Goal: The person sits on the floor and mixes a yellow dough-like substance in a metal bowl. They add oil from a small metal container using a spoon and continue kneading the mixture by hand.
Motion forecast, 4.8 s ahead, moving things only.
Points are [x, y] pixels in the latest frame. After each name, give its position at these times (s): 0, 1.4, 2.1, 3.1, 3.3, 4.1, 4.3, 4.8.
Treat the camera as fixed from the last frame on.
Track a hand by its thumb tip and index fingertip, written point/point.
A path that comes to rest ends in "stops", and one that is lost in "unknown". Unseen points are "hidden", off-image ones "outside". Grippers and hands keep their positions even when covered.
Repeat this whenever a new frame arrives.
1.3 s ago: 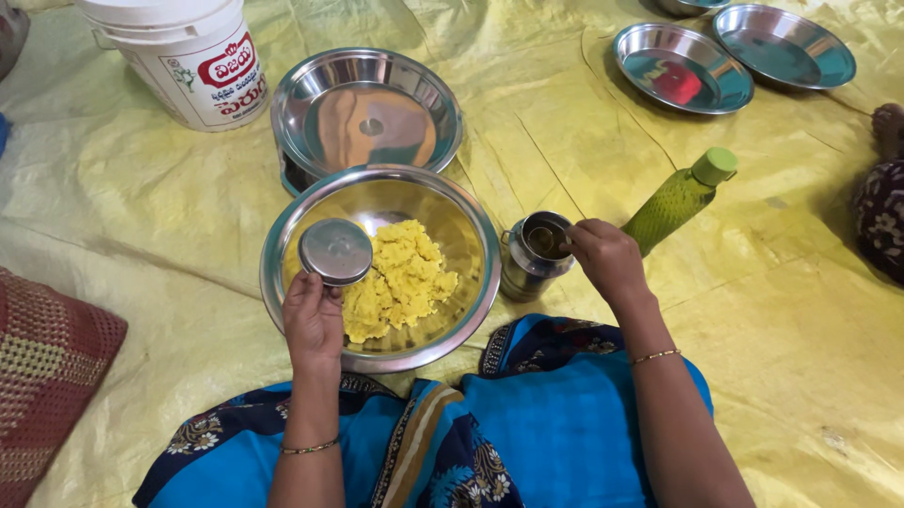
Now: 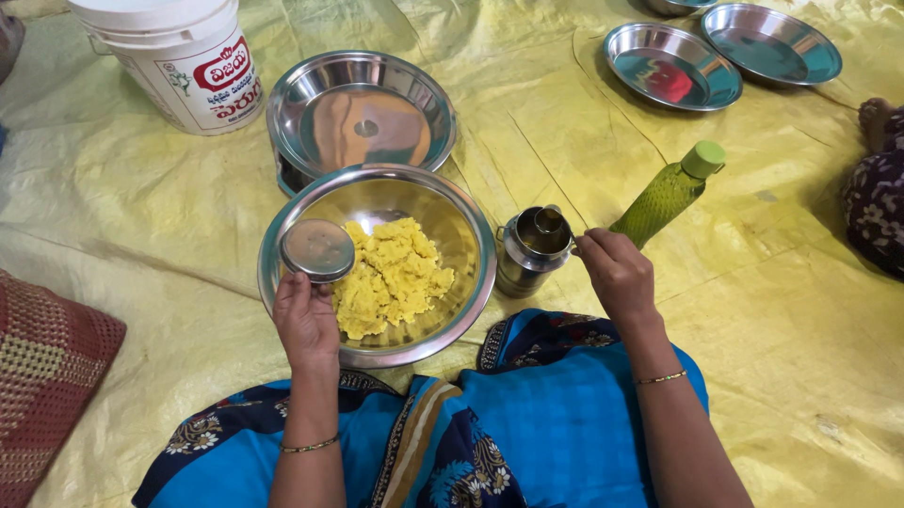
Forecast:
round steel can lid: [318, 250] [238, 259] [215, 269] [236, 265] [240, 264] [276, 258] [285, 259] [315, 255]
small steel ladle: [555, 227] [429, 258] [309, 207] [339, 138] [328, 100] [575, 175] [551, 229] hidden
left hand: [298, 276]/[298, 272] [231, 287]/[231, 283] [205, 295]/[208, 294] [227, 291]/[226, 290] [231, 290]/[230, 290] [262, 284]/[261, 282] [271, 281]/[271, 280] [297, 279]/[296, 275]
right hand: [578, 248]/[579, 240] [454, 297]/[447, 284] [334, 260]/[322, 248] [392, 224]/[371, 215] [392, 202]/[372, 192] [630, 161]/[640, 159] [581, 200]/[592, 200] [539, 223]/[548, 212]

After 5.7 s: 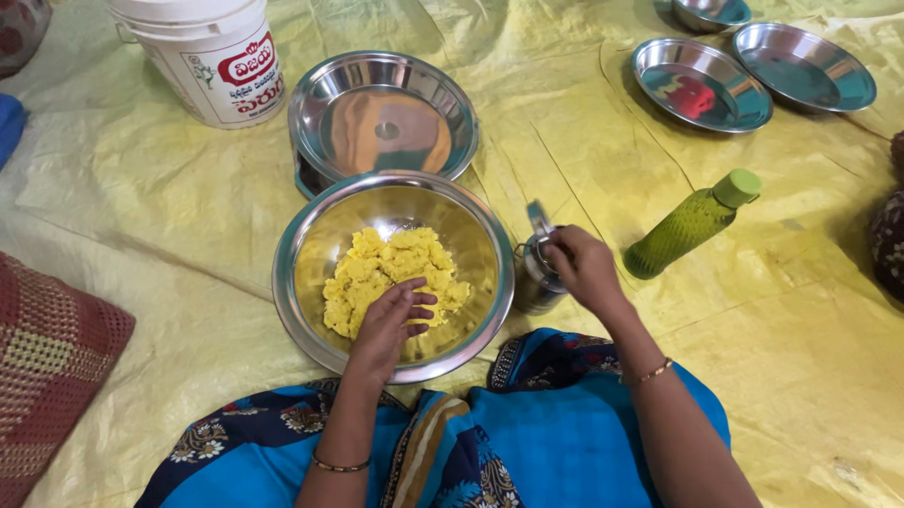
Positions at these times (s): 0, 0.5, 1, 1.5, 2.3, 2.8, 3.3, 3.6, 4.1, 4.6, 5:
small steel oil can: [538, 277] [538, 277] [541, 272] [533, 263] [537, 263] [541, 267] [573, 239] [517, 155] [153, 162] [190, 217] [219, 217]
round steel can lid: [541, 226] [571, 240] [555, 250] [543, 255] [552, 249] [560, 249] [596, 211] [551, 114] [160, 116] [173, 183] [199, 187]
left hand: [410, 290]/[426, 282] [417, 296]/[421, 283] [431, 307]/[442, 308] [441, 309]/[451, 306] [430, 296]/[439, 290] [421, 299]/[429, 289] [281, 293]/[290, 283] [257, 315]/[248, 299] [303, 295]/[268, 297] [300, 295]/[281, 296] [312, 311]/[276, 304]
right hand: [546, 250]/[549, 245] [565, 261]/[562, 262] [544, 244]/[549, 224] [533, 252]/[533, 228] [546, 272]/[560, 213] [556, 271]/[570, 235] [583, 232]/[617, 198] [538, 142]/[583, 101] [163, 143]/[188, 106] [173, 204]/[184, 172] [258, 197]/[274, 157]

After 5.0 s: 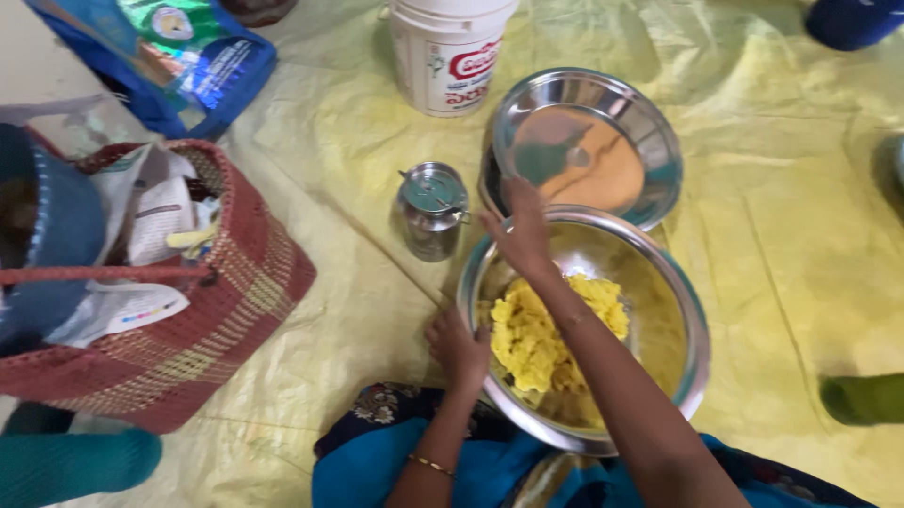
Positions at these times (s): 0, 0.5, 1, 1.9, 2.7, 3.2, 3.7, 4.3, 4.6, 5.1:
large steel mixing bowl: [583, 329] [581, 341] stops
yellow dough: [551, 334] [549, 340] [554, 338] [550, 348] [573, 359] [574, 356] [565, 355] [571, 357] [566, 364] [585, 368]
left hand: [485, 331]/[453, 312] [479, 332]/[457, 305] [477, 330]/[460, 307] [483, 333]/[465, 307] [481, 336]/[466, 317] [483, 335]/[467, 311] [483, 335]/[462, 295] [481, 331]/[465, 304] [483, 333]/[465, 309] [485, 334]/[464, 311]
right hand: [480, 214]/[508, 180] [587, 291]/[589, 279] [546, 367]/[553, 321] [522, 269]/[525, 270] [596, 404]/[576, 378] [618, 383]/[613, 372] [549, 341]/[559, 296] [604, 322]/[597, 297] [584, 381]/[608, 342] [640, 320]/[636, 311]

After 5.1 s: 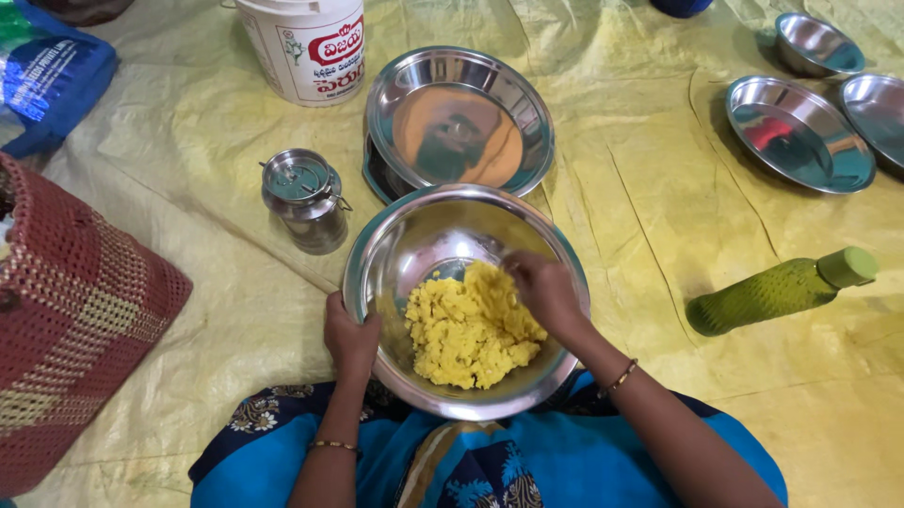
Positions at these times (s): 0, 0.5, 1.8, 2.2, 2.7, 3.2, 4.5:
yellow dough: [470, 327] [468, 328] [463, 329] [482, 321] [471, 316] stops
right hand: [509, 273]/[506, 265] [493, 289]/[496, 279] [473, 287]/[479, 259] [407, 329]/[397, 298] [498, 263]/[497, 247] [442, 341]/[453, 297] [493, 275]/[515, 250]

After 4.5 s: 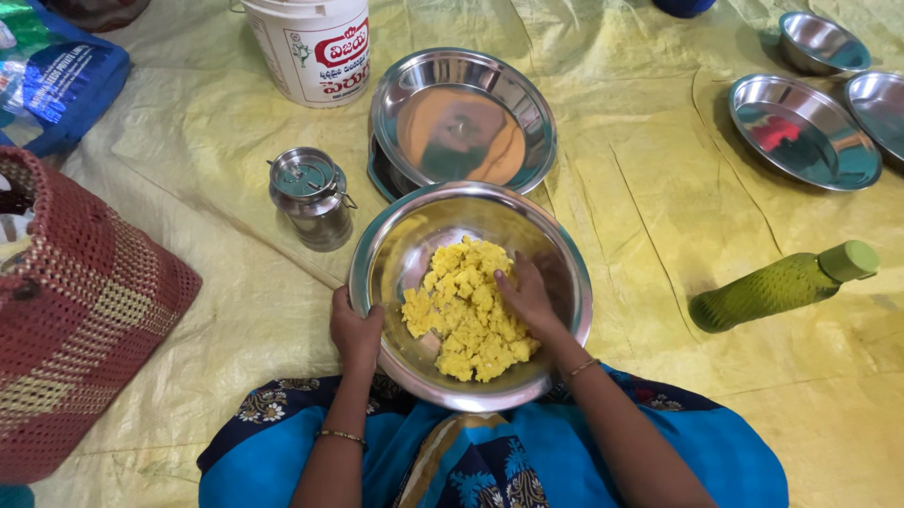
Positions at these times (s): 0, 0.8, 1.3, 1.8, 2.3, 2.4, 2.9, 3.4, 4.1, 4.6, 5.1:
right hand: [495, 271]/[517, 247] [444, 310]/[459, 264] [471, 307]/[488, 281] [421, 350]/[431, 336] [448, 311]/[442, 283] [441, 340]/[444, 290] [531, 367]/[514, 284] [536, 267]/[532, 261] [513, 286]/[502, 283] [468, 381]/[463, 364] [500, 289]/[525, 259]

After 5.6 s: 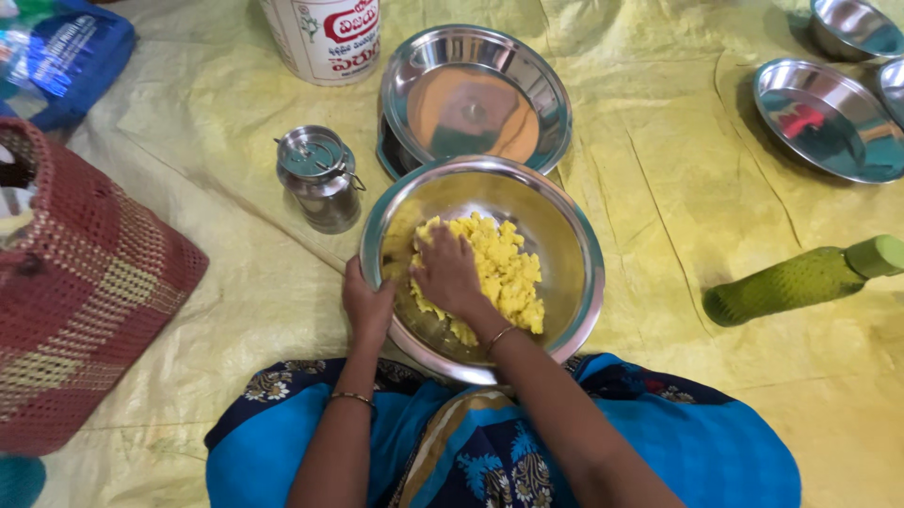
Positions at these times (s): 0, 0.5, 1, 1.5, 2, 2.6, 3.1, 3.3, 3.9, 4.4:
right hand: [412, 269]/[422, 237] [501, 243]/[498, 229] [462, 235]/[474, 213] [500, 305]/[491, 297] [518, 263]/[540, 225] [485, 301]/[491, 264] [468, 344]/[453, 329] [503, 338]/[489, 325] [547, 240]/[549, 228] [497, 277]/[516, 244]

